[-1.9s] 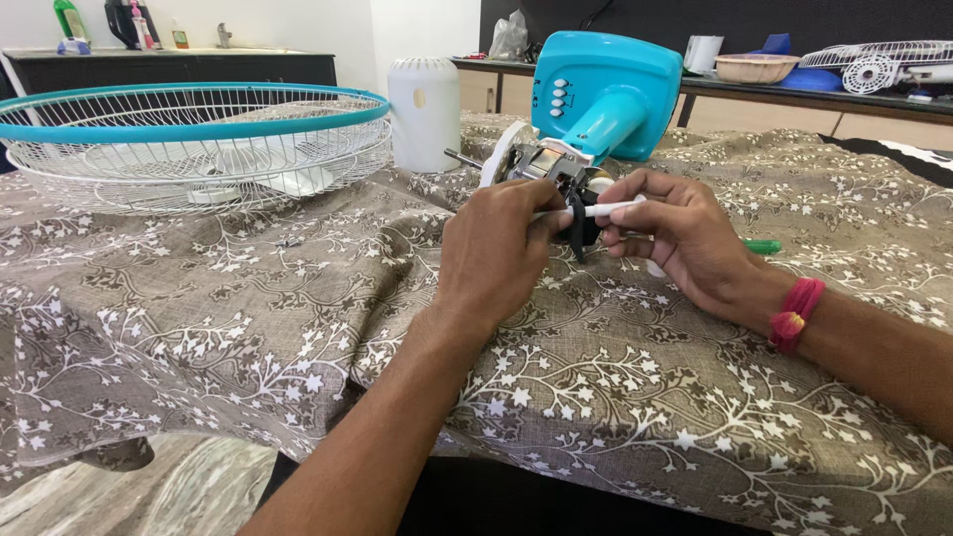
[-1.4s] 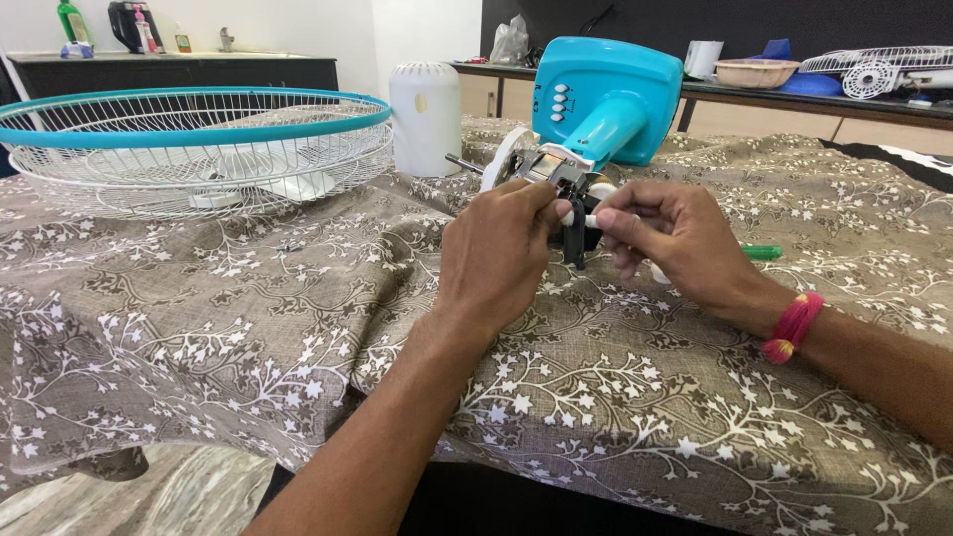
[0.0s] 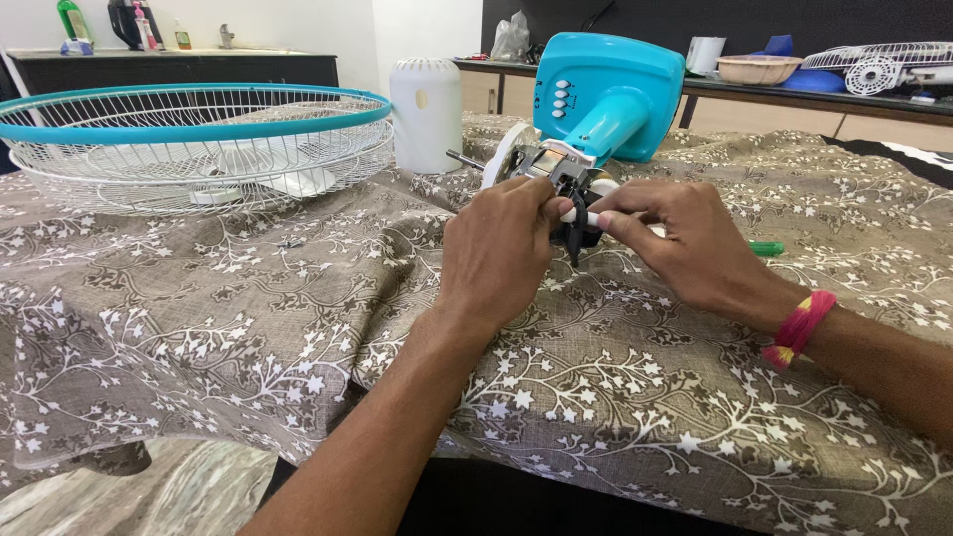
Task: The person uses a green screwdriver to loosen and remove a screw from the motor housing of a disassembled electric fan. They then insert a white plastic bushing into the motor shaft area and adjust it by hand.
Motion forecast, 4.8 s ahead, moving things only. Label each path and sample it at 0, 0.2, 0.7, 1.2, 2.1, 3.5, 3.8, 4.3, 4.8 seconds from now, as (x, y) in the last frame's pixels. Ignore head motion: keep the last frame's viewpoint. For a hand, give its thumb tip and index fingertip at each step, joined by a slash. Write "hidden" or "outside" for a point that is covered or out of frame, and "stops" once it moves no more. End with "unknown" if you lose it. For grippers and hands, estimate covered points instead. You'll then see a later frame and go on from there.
left hand: (564, 197)/(546, 221) (565, 200)/(548, 221) (560, 198)/(546, 208) (557, 197)/(543, 225) (561, 205)/(548, 217) (566, 188)/(550, 214) (603, 214)/(576, 194) (587, 219)/(570, 200) (583, 225)/(571, 210)
right hand: (605, 220)/(601, 223) (599, 238)/(604, 216) (613, 216)/(604, 216) (606, 228)/(598, 211) (599, 231)/(584, 232) (595, 232)/(598, 217) (595, 227)/(595, 215) (595, 229)/(593, 210) (603, 209)/(602, 231)

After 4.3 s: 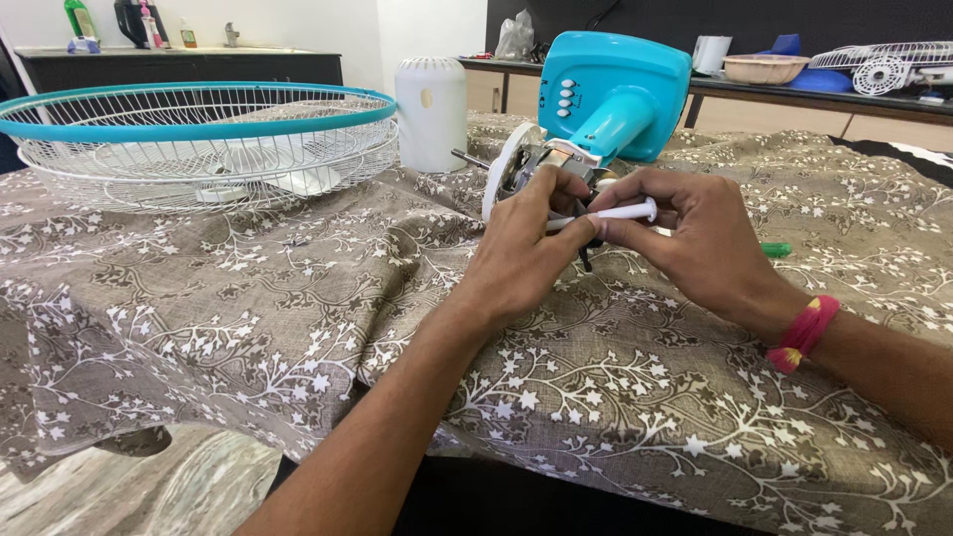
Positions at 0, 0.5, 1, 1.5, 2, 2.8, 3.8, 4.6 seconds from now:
white plastic pin with black cover plate: (593, 217) (588, 221) (584, 218) (577, 211) (576, 206) (521, 176) (493, 174) (540, 199)
left hand: (594, 219)/(578, 200) (591, 225)/(579, 210) (586, 222)/(569, 208) (571, 219)/(557, 190) (565, 218)/(557, 184) (543, 168)/(516, 163) (481, 164)/(474, 173) (525, 210)/(524, 197)
right hand: (602, 229)/(600, 210) (610, 209)/(609, 231) (604, 230)/(600, 209) (602, 240)/(614, 225) (599, 240)/(607, 207) (629, 203)/(628, 185) (594, 271)/(593, 263) (625, 230)/(637, 217)

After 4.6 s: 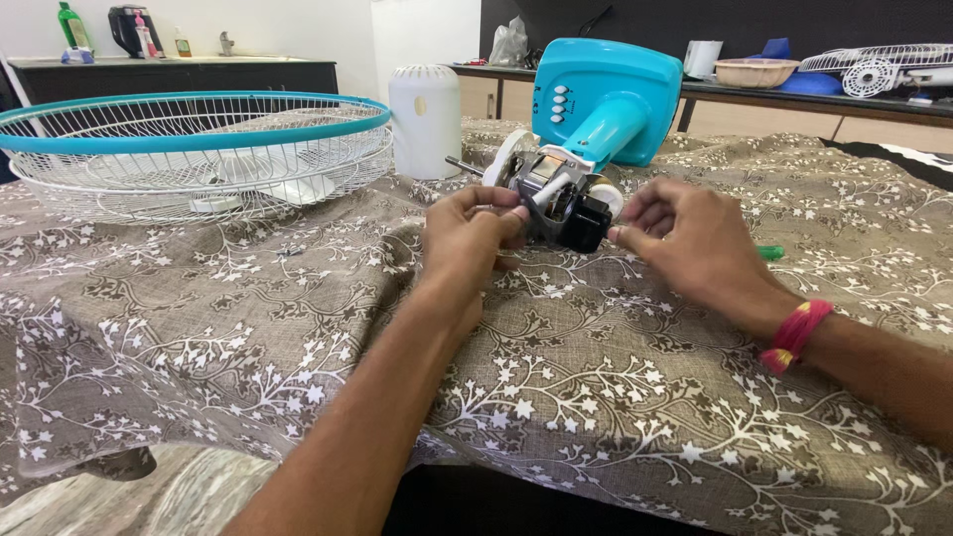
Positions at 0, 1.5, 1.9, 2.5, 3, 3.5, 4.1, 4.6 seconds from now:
white plastic pin with black cover plate: (533, 205) (562, 238) (568, 258) (553, 250) (554, 255) (546, 256) (546, 258) (554, 242)
left hand: (518, 216)/(518, 204) (555, 232)/(560, 229) (576, 268)/(576, 251) (544, 254)/(524, 245) (535, 238)/(523, 233) (533, 242)/(464, 190) (530, 251)/(527, 205) (548, 258)/(535, 226)
right hand: (618, 235)/(630, 222) (585, 215)/(597, 176) (578, 242)/(598, 187) (570, 265)/(585, 203) (573, 259)/(586, 203) (565, 266)/(587, 210) (559, 266)/(580, 198) (592, 250)/(569, 191)

